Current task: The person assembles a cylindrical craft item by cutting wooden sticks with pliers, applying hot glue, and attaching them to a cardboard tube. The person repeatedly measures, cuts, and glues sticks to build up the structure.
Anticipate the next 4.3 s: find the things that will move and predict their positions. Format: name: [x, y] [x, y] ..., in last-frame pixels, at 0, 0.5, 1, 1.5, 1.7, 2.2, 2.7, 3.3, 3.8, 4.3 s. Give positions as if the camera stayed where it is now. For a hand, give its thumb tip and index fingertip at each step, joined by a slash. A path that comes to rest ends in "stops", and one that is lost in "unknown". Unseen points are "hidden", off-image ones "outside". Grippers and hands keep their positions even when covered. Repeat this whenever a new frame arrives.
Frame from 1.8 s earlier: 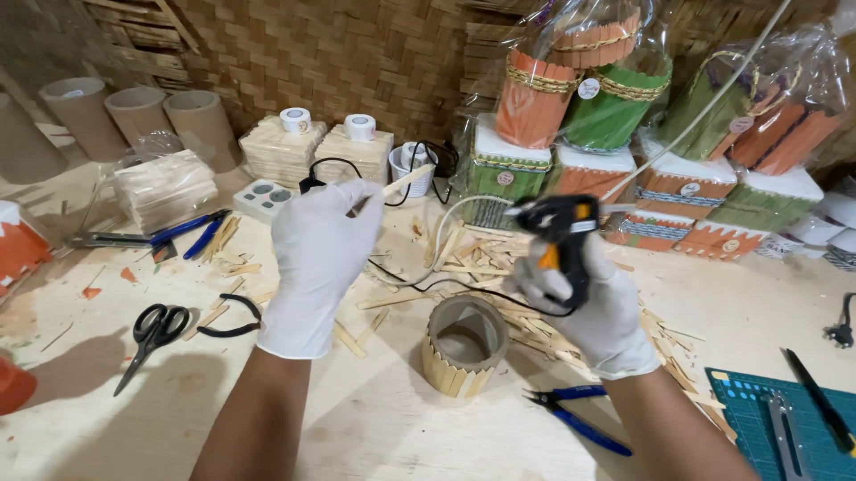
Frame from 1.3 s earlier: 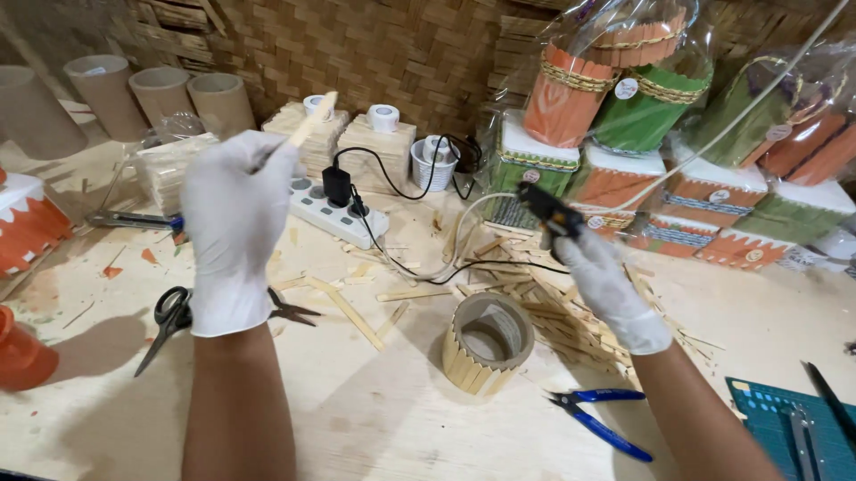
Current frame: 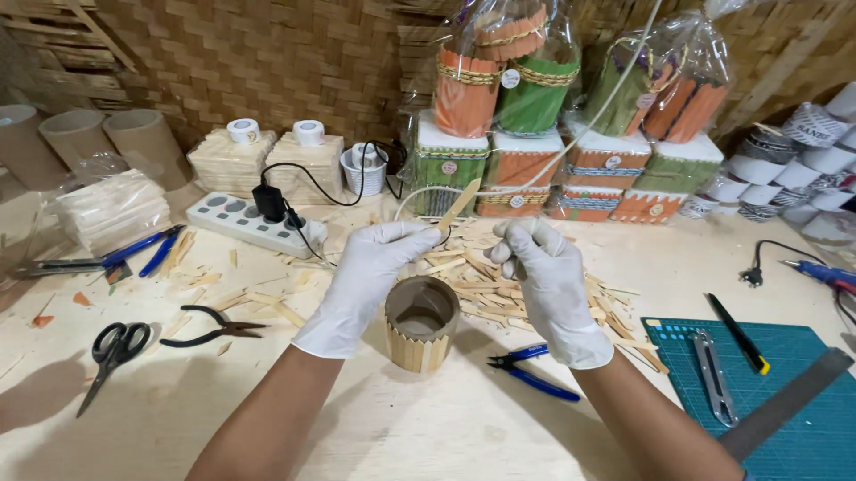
pointed wooden stick: [455, 210] [514, 264] [575, 305] [722, 357] [722, 348] [629, 367] [606, 343] [591, 272] [488, 331] [473, 339]
cardboard tube partly covered with sticks: [421, 323] [421, 323] [421, 323] [420, 328] [424, 333] [434, 337] [426, 326] [440, 323] [472, 335] [470, 330]
left hand: [443, 235]/[441, 228] [493, 296]/[488, 295] [340, 389]/[368, 392] [428, 345]/[427, 265] [435, 316]/[433, 283] [613, 444]/[602, 328] [431, 371]/[425, 300] [456, 355]/[434, 345] [476, 365]/[481, 342] [479, 366]/[482, 346]
right hand: [508, 229]/[497, 229] [485, 287]/[485, 275] [576, 327]/[553, 313] [713, 363]/[698, 358] [711, 357]/[697, 354] [633, 383]/[605, 373] [612, 360]/[580, 349] [594, 292]/[580, 279] [504, 346]/[500, 322] [497, 351]/[488, 333]

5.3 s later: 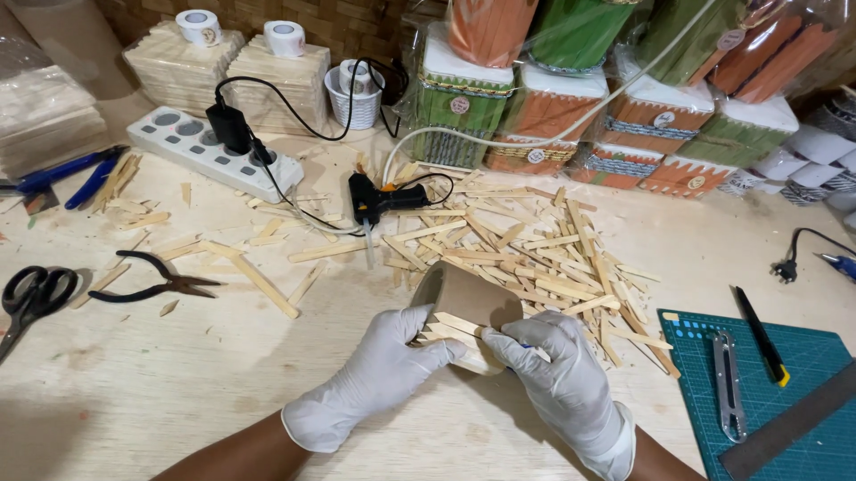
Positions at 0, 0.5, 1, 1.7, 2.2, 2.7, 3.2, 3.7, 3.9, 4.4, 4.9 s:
cardboard tube partly covered with sticks: [467, 315] [463, 313] [466, 316] [467, 316] [466, 317] [466, 321] [467, 318] [468, 322] [457, 314] [409, 290] [436, 351]
left hand: [463, 349]/[472, 324] [454, 323]/[467, 327] [455, 325]/[468, 315] [460, 330]/[468, 329] [460, 333]/[467, 333] [461, 339]/[467, 332] [453, 324]/[465, 316] [459, 334]/[467, 326] [452, 327]/[460, 322] [439, 324]/[403, 327] [452, 411]/[425, 394]
right hand: [498, 345]/[490, 332] [492, 339]/[482, 326] [515, 335]/[525, 330] [509, 342]/[535, 333] [513, 344]/[543, 336] [507, 351]/[545, 337] [522, 326]/[532, 338] [508, 347]/[541, 333] [508, 340]/[529, 330] [572, 277]/[584, 268] [561, 307]/[562, 297]

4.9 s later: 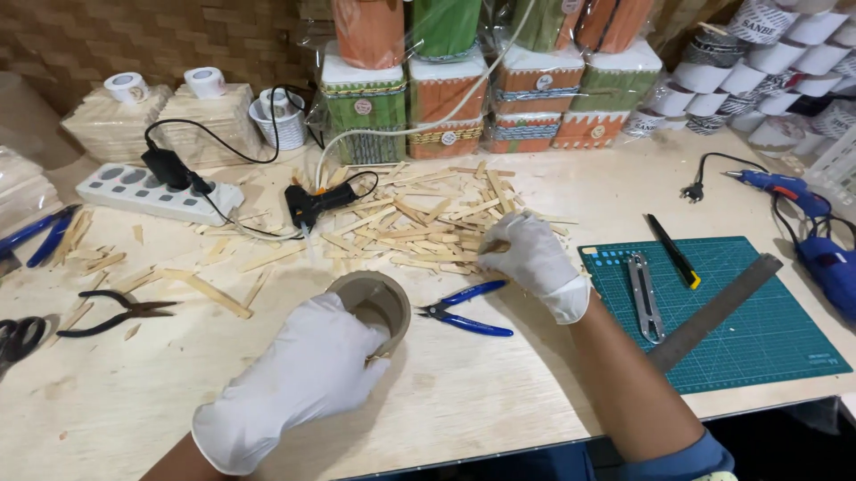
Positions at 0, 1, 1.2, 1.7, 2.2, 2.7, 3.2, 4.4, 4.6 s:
cardboard tube partly covered with sticks: [366, 317] [383, 306] stops
long flat wooden stick: hidden hidden hidden [483, 190] [495, 194] [454, 245] hidden [352, 345] [361, 390]
left hand: [383, 362]/[360, 353] [275, 225]/[308, 209] [271, 226]/[302, 208] [285, 228]/[313, 217] [294, 229]/[318, 221] [294, 230]/[319, 222] [288, 222]/[301, 204] [286, 374]/[280, 358] [320, 410]/[318, 396]
right hand: [480, 262]/[480, 253] [509, 228]/[514, 223] [508, 232]/[513, 223] [496, 211]/[497, 202] [534, 177]/[486, 200] [458, 246]/[449, 245] [447, 261]/[443, 257] [431, 420]/[419, 400] [385, 473]/[378, 402]

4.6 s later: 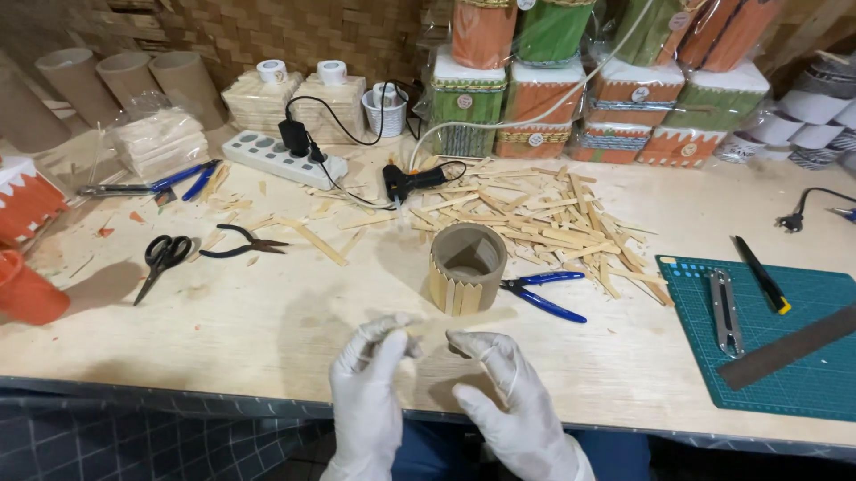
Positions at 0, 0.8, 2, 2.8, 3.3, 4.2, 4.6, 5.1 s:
long flat wooden stick: [441, 325] [594, 362] [578, 353] [513, 302] [458, 264] [458, 267] [455, 263] [448, 264]
left hand: [404, 335]/[405, 322] [433, 318]/[436, 269] [467, 325]/[461, 275] [459, 286]/[457, 284] [451, 285]/[456, 273] [441, 261]/[452, 258] stops
right hand: [458, 391]/[456, 336] [575, 374]/[554, 365] [571, 364]/[545, 361] [535, 332]/[531, 308] [495, 279]/[496, 281] [496, 289]/[496, 280] [492, 290]/[493, 277] [481, 285]/[483, 278]

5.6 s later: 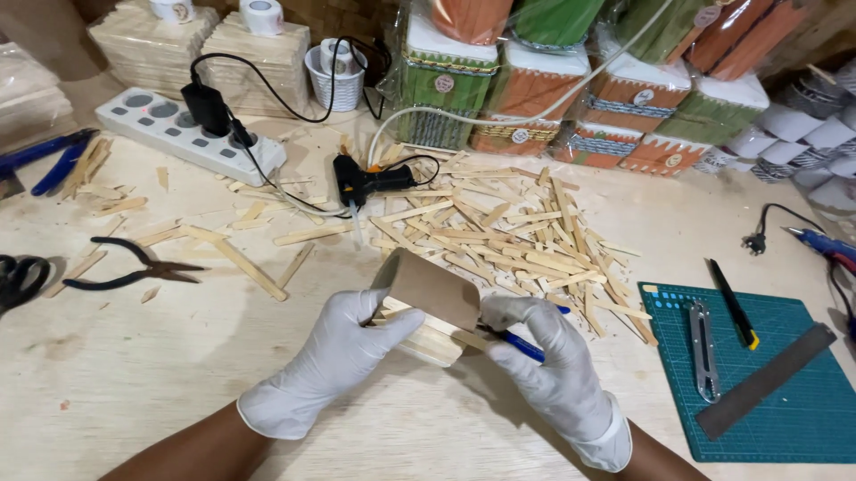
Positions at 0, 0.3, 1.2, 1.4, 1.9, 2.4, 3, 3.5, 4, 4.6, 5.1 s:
cardboard tube partly covered with sticks: [427, 306] [392, 269] [381, 266] [391, 275] [396, 282] [396, 282] [395, 284] [394, 283] [397, 286] stops
long flat wooden stick: [437, 325] [407, 280] [398, 279] [409, 293] [414, 301] [412, 303] [410, 306] [408, 305] [411, 307] [413, 308] [419, 298]
blue-handled cutting pliers: [519, 335] [514, 325] [483, 337] [474, 343] [474, 335] [474, 338] [474, 339] [477, 337] [476, 338] [474, 344] [478, 335]
left hand: [421, 315]/[428, 312] [384, 278]/[372, 301] [374, 288]/[377, 280] [384, 304]/[382, 281] [388, 313]/[387, 290] [387, 314]/[387, 293] [383, 315]/[384, 295] [382, 314]/[386, 296] [387, 317]/[388, 294] [389, 319]/[389, 297] [394, 311]/[394, 294]
right hand: [489, 352]/[491, 304] [496, 344]/[513, 306] [504, 351]/[475, 370] [489, 354]/[471, 376] [485, 356]/[458, 338] [482, 356]/[461, 357] [489, 356]/[457, 351] [488, 354]/[459, 340] [481, 356]/[462, 352] [472, 355]/[470, 353] [474, 343]/[481, 348]

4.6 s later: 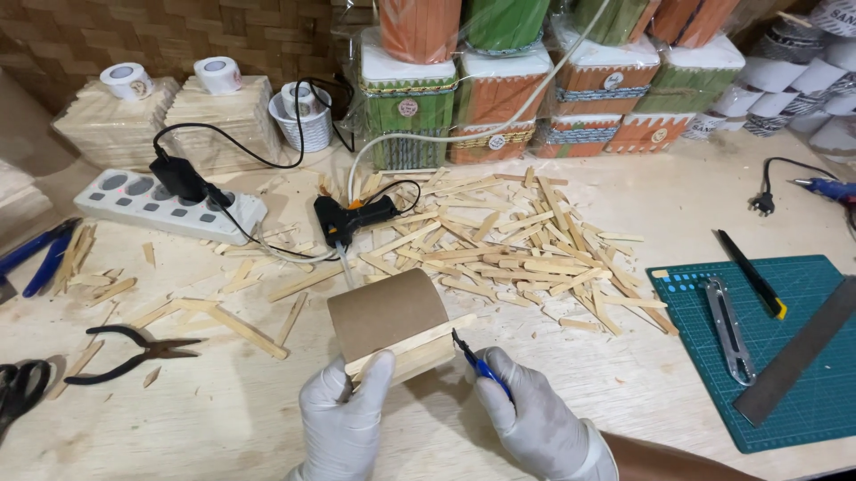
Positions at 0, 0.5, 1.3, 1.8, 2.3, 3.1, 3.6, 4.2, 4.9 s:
cardboard tube partly covered with sticks: [391, 327] [395, 322] [390, 300] [379, 302] stops
long flat wooden stick: [411, 343] [415, 332] [482, 287] [478, 357] [465, 355] [457, 337] [455, 336] [455, 335] [464, 341]
blue-handled cutting pliers: [481, 367] [484, 358] [552, 327] [562, 355] [527, 342] [524, 347] [522, 349] stops
left hand: [388, 360]/[384, 337] [390, 351]/[389, 333] [415, 341]/[382, 329] [482, 321]/[517, 394] [470, 341]/[482, 371] [467, 336]/[471, 355] [465, 336]/[471, 350] [466, 336]/[477, 343] [470, 346]/[481, 341]
right hand: [480, 381]/[479, 377] [481, 368]/[489, 371] [555, 342]/[540, 310] [570, 377]/[539, 332] [503, 364]/[527, 334] [522, 363]/[495, 322] [521, 366]/[496, 329] [522, 363]/[532, 357] [517, 369]/[491, 329]

